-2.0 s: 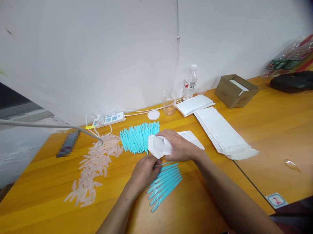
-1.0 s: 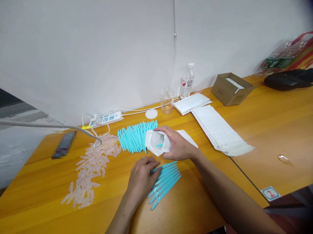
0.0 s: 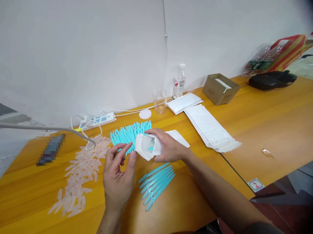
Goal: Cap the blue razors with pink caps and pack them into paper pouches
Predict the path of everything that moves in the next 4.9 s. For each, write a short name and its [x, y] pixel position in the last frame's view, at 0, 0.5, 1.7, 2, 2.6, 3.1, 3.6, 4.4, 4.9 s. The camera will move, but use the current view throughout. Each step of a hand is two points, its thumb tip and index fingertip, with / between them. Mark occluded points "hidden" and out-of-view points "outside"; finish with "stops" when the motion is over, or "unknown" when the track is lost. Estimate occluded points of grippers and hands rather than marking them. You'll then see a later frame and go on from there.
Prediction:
blue razor: [154, 172] [156, 170] [142, 175] [123, 173] hidden hidden hidden hidden hidden
blue razor: [155, 176] [155, 176] [155, 176] [155, 176] [155, 176] [157, 173] [115, 158] hidden hidden
blue razor: [156, 180] [156, 180] [156, 180] [156, 180] [156, 180] [156, 180] [156, 180] [152, 175] [140, 153]
left hand: [135, 153]/[132, 142] [151, 175]/[154, 174] [141, 176]/[144, 174] [124, 175]/[119, 163] [139, 166]/[140, 156] [152, 176]/[154, 176] [127, 160]/[124, 154] [145, 179]/[148, 179] [137, 156]/[133, 149]

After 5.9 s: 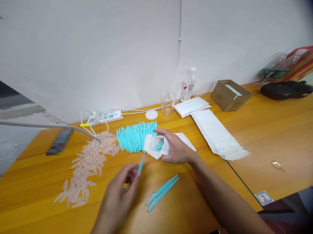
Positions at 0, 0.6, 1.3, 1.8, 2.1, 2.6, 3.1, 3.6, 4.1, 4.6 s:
white paper pouch: [160, 146] [160, 147] [160, 146] [160, 149] [161, 147] [160, 150] [156, 152] [136, 157] [159, 130] [206, 86]
blue razor: [162, 189] [162, 189] [102, 177] hidden hidden hidden hidden hidden hidden hidden
blue razor: [164, 194] [164, 194] [164, 194] [168, 190] [161, 189] [144, 140] hidden hidden hidden hidden
left hand: [140, 175]/[141, 173] [154, 174]/[156, 167] [113, 178]/[111, 170] [160, 187]/[163, 180] [153, 192]/[158, 196] [148, 155]/[143, 148] [146, 151]/[141, 131] [138, 157]/[126, 136] [155, 144]/[159, 129] [154, 173]/[160, 165]
right hand: [163, 155]/[154, 132] [162, 159]/[152, 133] [163, 157]/[154, 132] [162, 159]/[152, 133] [162, 158]/[153, 133] [159, 161]/[152, 133] [153, 164]/[149, 131] [136, 195]/[156, 137] [165, 143]/[161, 142] [214, 83]/[212, 83]

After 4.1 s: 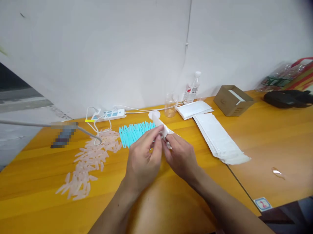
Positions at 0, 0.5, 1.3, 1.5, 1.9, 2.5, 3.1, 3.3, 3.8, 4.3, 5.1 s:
white paper pouch: [162, 130] [210, 91] hidden hidden hidden hidden hidden hidden hidden hidden hidden
blue razor: hidden hidden hidden [154, 137] [159, 134] [153, 168] [153, 166] [153, 166] [154, 167] [158, 162] [157, 162]
translucent pink cap: hidden hidden hidden hidden hidden hidden [124, 173] [138, 168] [145, 170] [150, 164] [147, 164]
left hand: [159, 143]/[163, 129] [155, 171]/[162, 165] [141, 162]/[142, 165] [144, 167]/[145, 170] [122, 181]/[124, 180] [113, 178]/[114, 176] [126, 176]/[128, 173] [136, 170]/[139, 168] [143, 170]/[146, 168] [148, 166]/[151, 161] [95, 177]/[95, 176]
right hand: [167, 142]/[164, 142] [218, 88]/[216, 88] [157, 135]/[159, 139] [150, 135]/[153, 139] [157, 141]/[155, 138] [156, 169]/[150, 165] [156, 168]/[151, 164] [157, 168]/[151, 164] [157, 169]/[151, 165] [157, 164]/[153, 163] [151, 137]/[152, 139]

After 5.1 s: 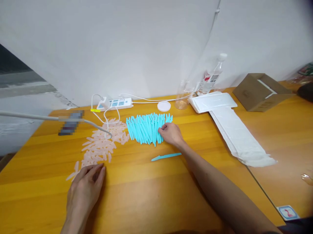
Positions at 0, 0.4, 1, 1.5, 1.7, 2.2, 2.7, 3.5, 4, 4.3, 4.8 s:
blue razor: [162, 132] [160, 160] [167, 168] [169, 166] [170, 166] [172, 160] stops
blue razor: hidden hidden hidden hidden hidden hidden hidden [165, 131] [171, 147] [170, 150] [173, 155]
translucent pink cap: hidden [97, 165] [118, 160] [145, 169] [149, 170] [158, 162] stops
translucent pink cap: hidden hidden hidden hidden hidden hidden hidden hidden hidden [99, 170] [146, 156]
left hand: [103, 168]/[102, 166] [98, 169]/[99, 164] [117, 163]/[117, 157] [141, 171]/[141, 171] [146, 172]/[146, 173] [154, 167]/[156, 163] [154, 164]/[154, 156] [96, 176]/[92, 172] [100, 175]/[99, 174] [102, 174]/[100, 172] [141, 158]/[139, 155]
right hand: [161, 129]/[162, 132] [170, 162]/[170, 165] [174, 170]/[171, 173] [174, 167]/[173, 171] [174, 167]/[173, 172] [173, 160]/[170, 160] [169, 151]/[169, 149] [163, 129]/[164, 131] [171, 148]/[171, 149] [172, 152]/[171, 152] [172, 157]/[170, 157]

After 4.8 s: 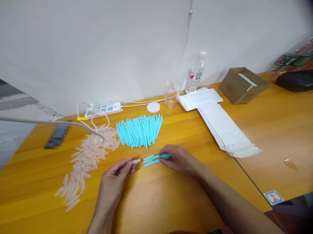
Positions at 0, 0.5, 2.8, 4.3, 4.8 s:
blue razor: [162, 157] [160, 160] [161, 166] stops
blue razor: hidden hidden [160, 152] [163, 169] [161, 170]
blue razor: hidden hidden [161, 128] [161, 128] [171, 123]
translucent pink cap: [136, 161] [148, 163] [148, 168] stops
translucent pink cap: hidden hidden [81, 193] [150, 171] [149, 172]
left hand: [131, 164]/[130, 160] [144, 168]/[144, 164] [85, 200]/[80, 192] [145, 177]/[146, 174] [77, 195]/[74, 193]
right hand: [161, 159]/[160, 159] [160, 163]/[158, 161] [165, 151]/[166, 154] [162, 139]/[166, 141] [173, 128]/[174, 129]

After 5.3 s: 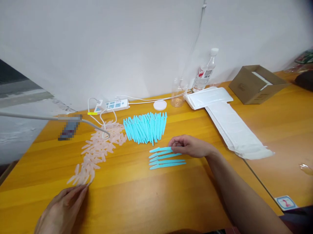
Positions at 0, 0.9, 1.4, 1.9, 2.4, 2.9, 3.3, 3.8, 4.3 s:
blue razor: [165, 149] [167, 163] [170, 170] stops
blue razor: hidden hidden [165, 123] [165, 123] [166, 123] [179, 122] [166, 147] [168, 150] [167, 151]
translucent pink cap: [89, 184] [156, 165] [155, 171] stops
translucent pink cap: hidden hidden hidden hidden hidden hidden [98, 173] [140, 160] [146, 158]
left hand: [87, 193]/[86, 189] [154, 169]/[157, 167] [151, 178]/[153, 170] [148, 174]/[147, 163] [90, 180]/[86, 180] unknown
right hand: [171, 150]/[171, 150] [172, 163]/[172, 166] [174, 159]/[176, 160] [167, 130]/[170, 131] [167, 125]/[169, 128] [181, 126]/[181, 127] [173, 148]/[174, 150] [174, 152]/[172, 154] [174, 152]/[172, 154]

